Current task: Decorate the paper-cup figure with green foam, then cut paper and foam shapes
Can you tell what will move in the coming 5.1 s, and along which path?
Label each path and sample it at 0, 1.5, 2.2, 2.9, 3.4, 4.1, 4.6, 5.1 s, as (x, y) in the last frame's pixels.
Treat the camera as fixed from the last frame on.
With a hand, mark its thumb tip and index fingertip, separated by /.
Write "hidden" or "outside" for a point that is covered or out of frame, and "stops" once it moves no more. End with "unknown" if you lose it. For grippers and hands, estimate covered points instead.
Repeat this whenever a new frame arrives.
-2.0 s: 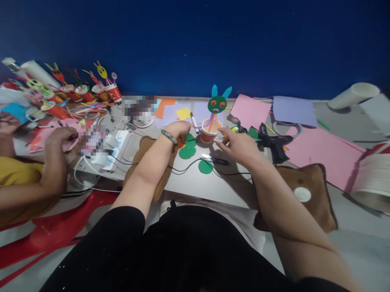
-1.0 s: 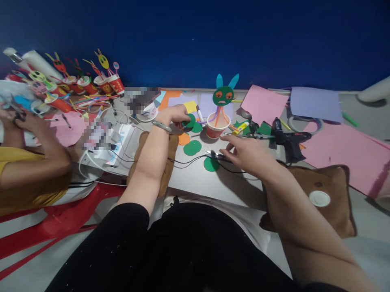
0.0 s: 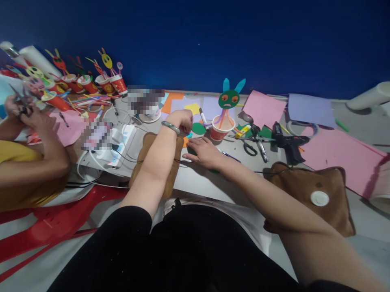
black hot glue gun: (289, 144) (289, 144) (289, 144) (289, 144) (289, 144) (291, 141) (361, 121) hidden
small green foam circle: hidden hidden hidden (256, 139) (259, 131) (256, 130) (253, 126) (253, 120)
left hand: (187, 133)/(190, 132) (182, 128)/(186, 125) (234, 88)/(229, 97) (260, 141)/(251, 141) (255, 131)/(249, 136) (252, 130)/(247, 135) (251, 128)/(246, 133) (251, 122)/(246, 127)
right hand: (184, 154)/(186, 148) (189, 135)/(189, 133) (245, 143)/(241, 142) (257, 149)/(252, 146) (287, 138)/(285, 137) (288, 149)/(303, 144) (330, 132)/(374, 121) unknown

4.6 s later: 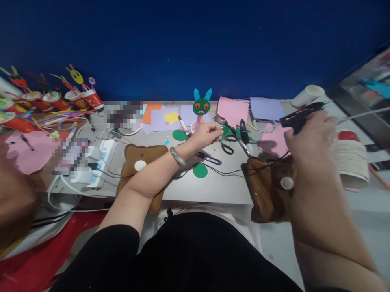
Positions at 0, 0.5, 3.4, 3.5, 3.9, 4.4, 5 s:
black hot glue gun: (300, 117) hidden hidden (238, 129) (237, 129) (231, 136) (227, 142)
small green foam circle: (225, 129) (223, 124) (218, 120) (218, 120) (217, 120) (211, 114) (222, 125)
left hand: (223, 131)/(220, 136) (222, 125)/(218, 131) (221, 119)/(211, 130) (221, 119)/(211, 130) (218, 120)/(209, 130) (210, 115)/(207, 123) (222, 124)/(216, 132)

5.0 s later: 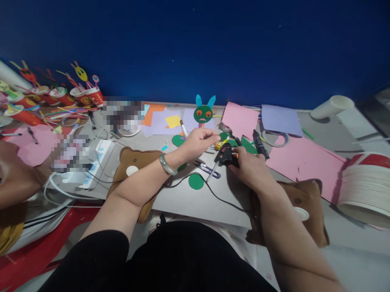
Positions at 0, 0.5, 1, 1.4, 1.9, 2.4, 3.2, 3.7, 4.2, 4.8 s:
small green foam circle: (223, 136) (225, 148) (226, 153) (220, 138) (222, 147) stops
left hand: (222, 136)/(215, 144) (222, 148)/(219, 151) (224, 152)/(220, 157) (216, 133)/(211, 138) (216, 142)/(214, 145) (218, 140)/(214, 145) (220, 145)/(216, 147) (220, 145)/(215, 150) (222, 146)/(217, 149) (223, 147)/(217, 149)
right hand: (231, 162)/(233, 153) (232, 150)/(232, 149) (230, 153)/(229, 154) (228, 145)/(233, 149) (226, 149)/(227, 152) (226, 149)/(226, 151) (226, 150)/(225, 150) (225, 151)/(225, 150) (223, 150)/(231, 145) (224, 150)/(234, 143)

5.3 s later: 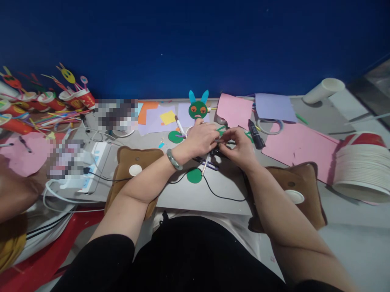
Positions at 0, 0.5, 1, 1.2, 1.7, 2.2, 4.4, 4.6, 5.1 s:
left hand: (216, 141)/(214, 142) (227, 111)/(225, 131) (235, 125)/(239, 136) (233, 135)/(238, 133) (230, 130)/(236, 135) (236, 130)/(220, 145) (204, 173)/(204, 173) (204, 173)/(204, 175) (203, 175)/(203, 177)
right hand: (220, 146)/(224, 137) (233, 138)/(239, 130) (215, 153)/(226, 146) (211, 156)/(222, 150) (223, 149)/(224, 149) (231, 161)/(236, 166) (206, 149)/(207, 152) (192, 121)/(192, 125) (236, 106)/(236, 110)

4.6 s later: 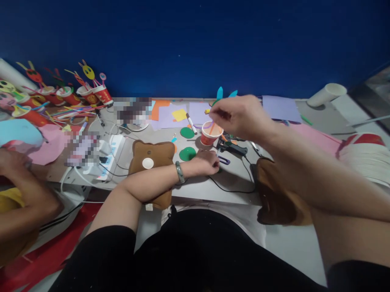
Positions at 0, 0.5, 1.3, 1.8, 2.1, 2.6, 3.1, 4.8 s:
white marker pen: (191, 122) (191, 122) (191, 122) (191, 123) (179, 98) (257, 161) (261, 188) hidden
brown marker cap: (188, 116) (188, 116) hidden hidden (173, 87) (242, 158) (232, 182) hidden
left hand: (216, 167)/(215, 169) (215, 169)/(214, 171) (217, 170)/(215, 170) (219, 169)/(216, 169) (218, 170)/(216, 170) (242, 170)/(231, 164) (232, 186)/(226, 188) (249, 172)/(229, 178)
right hand: (212, 114)/(211, 119) (253, 103)/(253, 106) (189, 121)/(191, 120) (176, 122)/(185, 119) (176, 101)/(182, 101) (257, 163)/(249, 160) (252, 188)/(251, 187) unknown

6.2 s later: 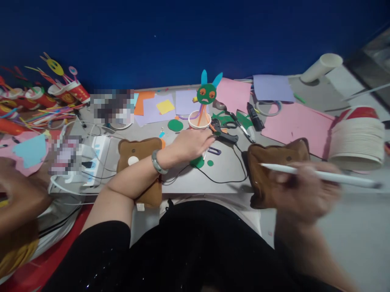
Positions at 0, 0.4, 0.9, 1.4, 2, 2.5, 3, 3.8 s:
white marker pen: hidden (242, 169) (232, 171) stops
left hand: (213, 139)/(207, 143) (200, 160)/(199, 162) (203, 175)/(208, 166) (203, 175)/(210, 167) (203, 174)/(210, 168) (203, 176)/(208, 171) (203, 176)/(209, 170) (202, 175)/(210, 166)

